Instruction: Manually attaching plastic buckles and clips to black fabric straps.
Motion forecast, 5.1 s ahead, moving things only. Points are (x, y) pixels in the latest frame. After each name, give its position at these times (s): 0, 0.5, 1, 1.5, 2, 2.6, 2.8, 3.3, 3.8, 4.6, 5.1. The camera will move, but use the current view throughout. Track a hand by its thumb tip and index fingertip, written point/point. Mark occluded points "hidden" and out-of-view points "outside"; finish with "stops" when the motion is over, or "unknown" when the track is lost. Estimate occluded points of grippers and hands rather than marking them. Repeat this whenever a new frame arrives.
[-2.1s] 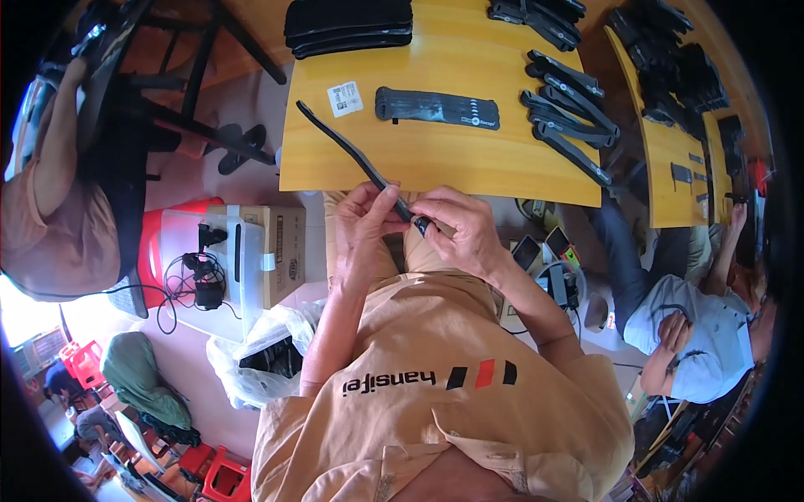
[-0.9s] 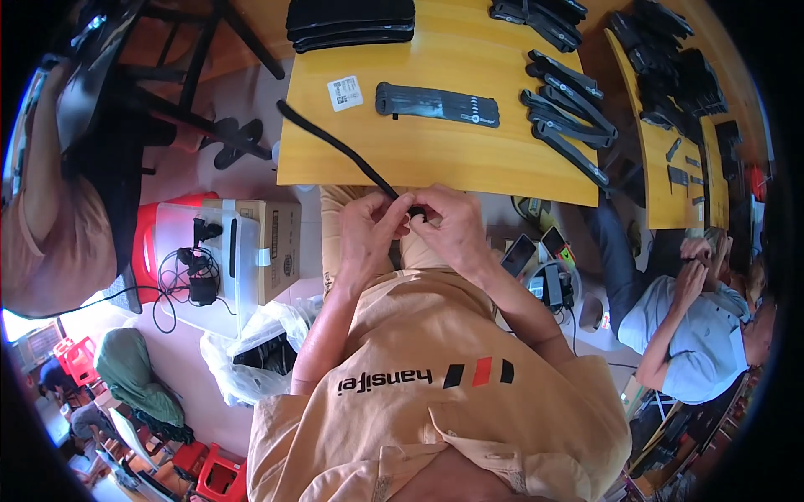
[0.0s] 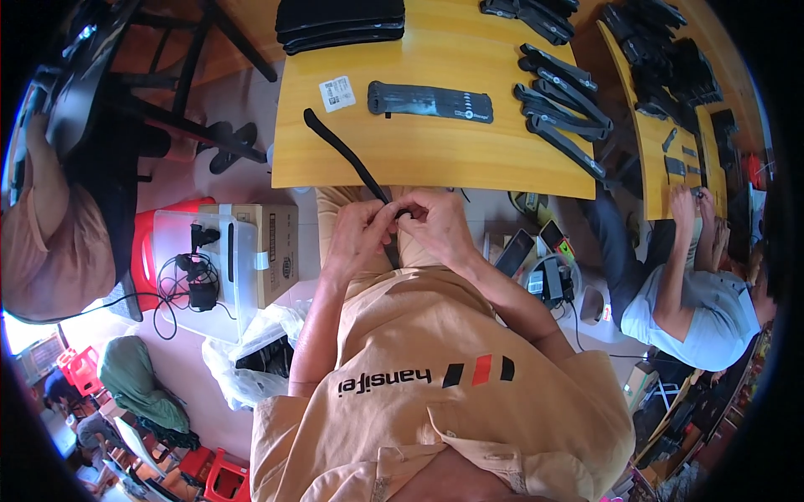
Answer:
black fabric strap with white logo: (350, 157) (352, 145) (344, 152) (342, 148) (339, 148) (344, 155) (344, 152) (342, 145) (353, 177) (348, 194) (329, 176)
left hand: (395, 205)/(390, 227) (391, 201)/(392, 228) (380, 198)/(377, 229) (390, 203)/(390, 234) (386, 203)/(386, 229) (371, 195)/(370, 225) (374, 198)/(371, 229) (369, 195)/(366, 227) (361, 216)/(363, 250) (321, 227)/(325, 267) (356, 227)/(363, 262)
right hand: (404, 215)/(397, 208) (402, 209)/(391, 199) (399, 210)/(390, 198) (415, 218)/(393, 203) (400, 216)/(393, 206) (390, 208)/(385, 195) (393, 209)/(387, 194) (391, 211)/(391, 205) (379, 230)/(372, 240) (405, 233)/(403, 248) (382, 250)/(374, 239)

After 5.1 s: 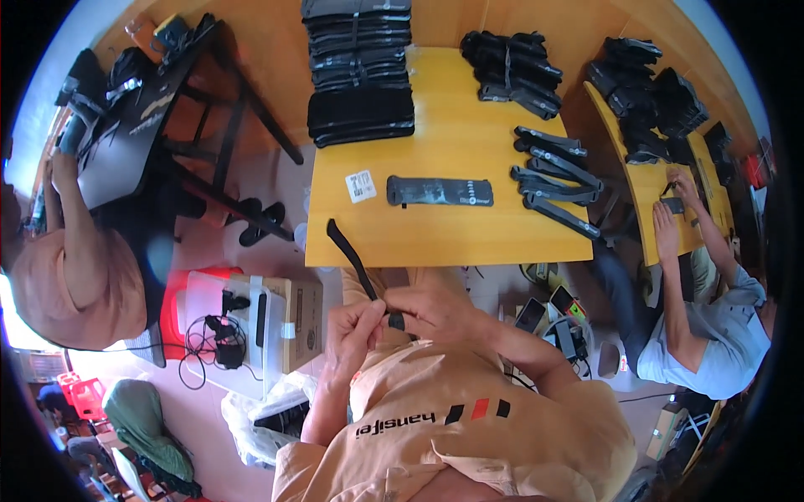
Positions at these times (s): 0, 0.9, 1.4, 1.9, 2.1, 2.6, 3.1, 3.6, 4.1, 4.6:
black fabric strap with white logo: (357, 262) (411, 294) (227, 352) (290, 231) (327, 232) (327, 224) stops
black fabric strap with white logo: hidden (416, 325) (513, 278) (473, 292) (477, 284) (491, 298) (456, 271) (443, 217) (440, 208) (440, 209)
left hand: (378, 302)/(383, 331) (375, 337)/(362, 371) (196, 377)/(196, 393) (298, 274)/(313, 286) (347, 262)/(367, 274) (344, 267)/(359, 276) (428, 292)/(428, 281) (394, 213)/(396, 211) (390, 208)/(386, 205) (389, 209)/(384, 207)
right hand: (398, 320)/(392, 312) (430, 310)/(438, 332) (550, 257)/(551, 274) (513, 307)/(521, 307) (516, 297)/(511, 289) (531, 291)/(514, 277) (509, 258)/(497, 247) (497, 221)/(494, 215) (495, 215)/(491, 207) (495, 214)/(496, 204)

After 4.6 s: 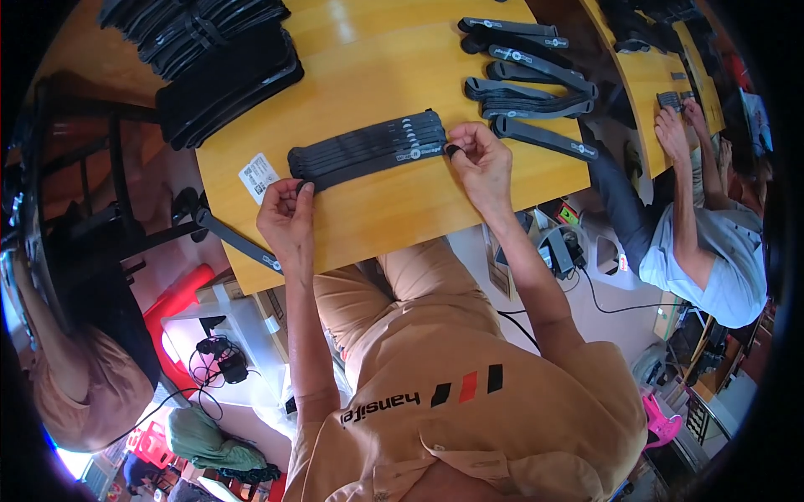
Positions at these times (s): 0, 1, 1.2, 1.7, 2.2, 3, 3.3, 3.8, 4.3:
left hand: (309, 187)/(301, 185) (306, 181)/(300, 184) (304, 181)/(299, 185) (306, 181)/(299, 184) (307, 180)/(300, 183) (302, 172)/(291, 174) (306, 173)/(296, 173) (409, 188)/(374, 136) (387, 188)/(345, 138)
right hand: (453, 148)/(452, 134) (452, 147)/(452, 137) (450, 147)/(453, 137) (454, 148)/(454, 138) (453, 148)/(454, 139) (448, 145)/(450, 139) (448, 141)/(452, 136) (427, 170)/(421, 124) (423, 173)/(422, 125)

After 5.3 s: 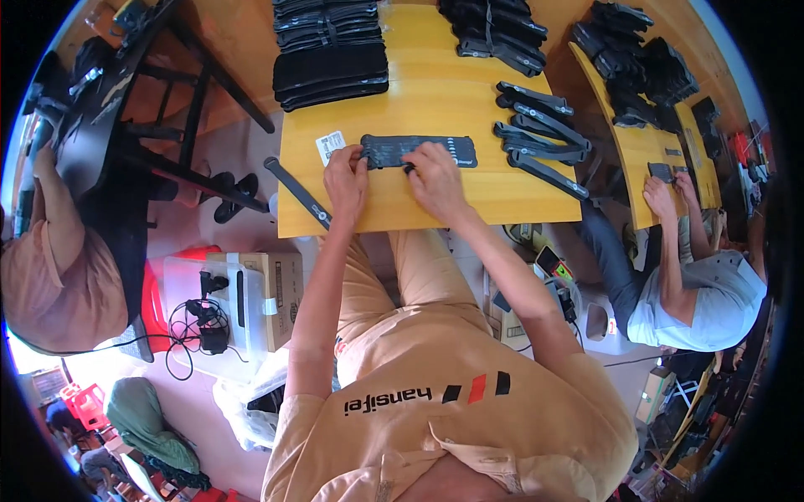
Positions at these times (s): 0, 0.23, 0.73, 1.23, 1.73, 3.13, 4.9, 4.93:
black fabric strap with white logo: (299, 192) (299, 192) (299, 192) (299, 192) (299, 192) (299, 192) (300, 210) (302, 209)
left hand: (363, 161)/(359, 149) (364, 160)/(360, 149) (366, 161)/(363, 150) (366, 162)/(365, 151) (374, 163)/(372, 152) (345, 137)/(341, 140) (345, 263)/(352, 262) (343, 259)/(350, 256)
right hand: (415, 171)/(410, 160) (386, 167)/(387, 158) (381, 167)/(380, 154) (384, 160)/(383, 148) (389, 158)/(384, 152) (402, 159)/(388, 149) (346, 238)/(341, 227) (349, 240)/(344, 232)

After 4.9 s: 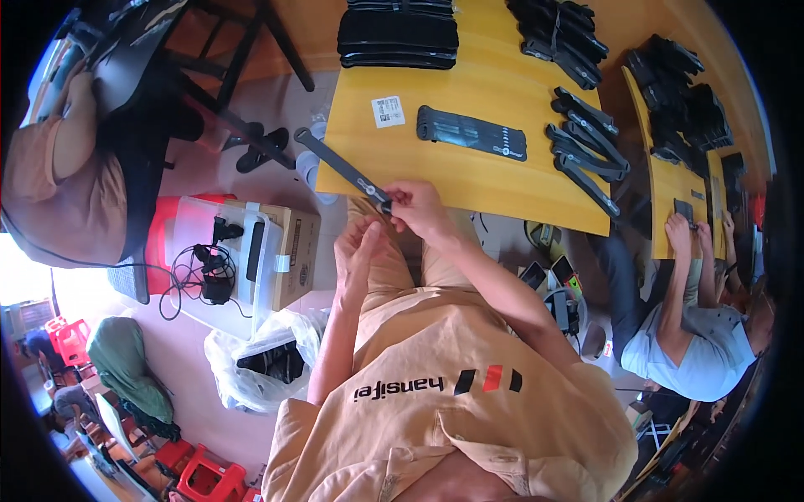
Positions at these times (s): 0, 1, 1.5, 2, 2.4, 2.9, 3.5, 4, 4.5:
black fabric strap with white logo: (343, 167) (390, 158) (384, 164) (390, 171) (390, 174) (399, 172) (387, 171) (382, 182) (386, 178)
left hand: (376, 224)/(382, 224) (432, 214)/(429, 207) (432, 206)/(432, 208) (422, 212)/(426, 232) (418, 221)/(425, 233) (417, 220)/(428, 230) (420, 211)/(416, 232) (409, 214)/(413, 233) (408, 211)/(407, 239)
right hand: (385, 207)/(381, 198) (453, 237)/(448, 223) (447, 233)/(448, 219) (435, 231)/(435, 218) (434, 228)/(432, 217) (431, 236)/(431, 221) (431, 227)/(433, 214) (419, 228)/(424, 217) (427, 227)/(423, 217)

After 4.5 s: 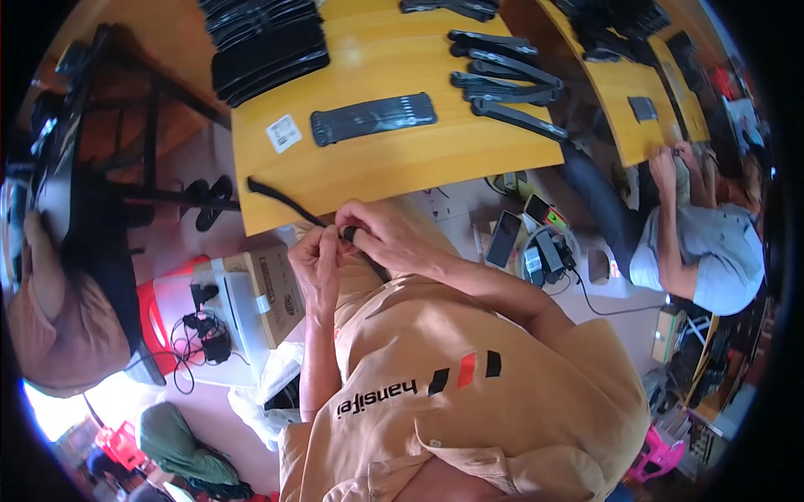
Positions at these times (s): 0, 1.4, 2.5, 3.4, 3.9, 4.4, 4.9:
black fabric strap with white logo: (293, 205) (306, 209) (310, 214) (314, 216) (311, 235) (320, 242) (330, 251)
left hand: (329, 226)/(339, 252) (349, 257)/(350, 278) (352, 264)/(354, 295) (339, 267)/(341, 289) (324, 270)/(335, 295) (329, 287)/(338, 318) (334, 274)/(347, 299)
right hand: (353, 234)/(345, 226) (367, 265)/(367, 259) (374, 276)/(371, 274) (356, 275)/(356, 279) (348, 282)/(344, 275) (359, 300)/(361, 303) (352, 264)/(362, 285)

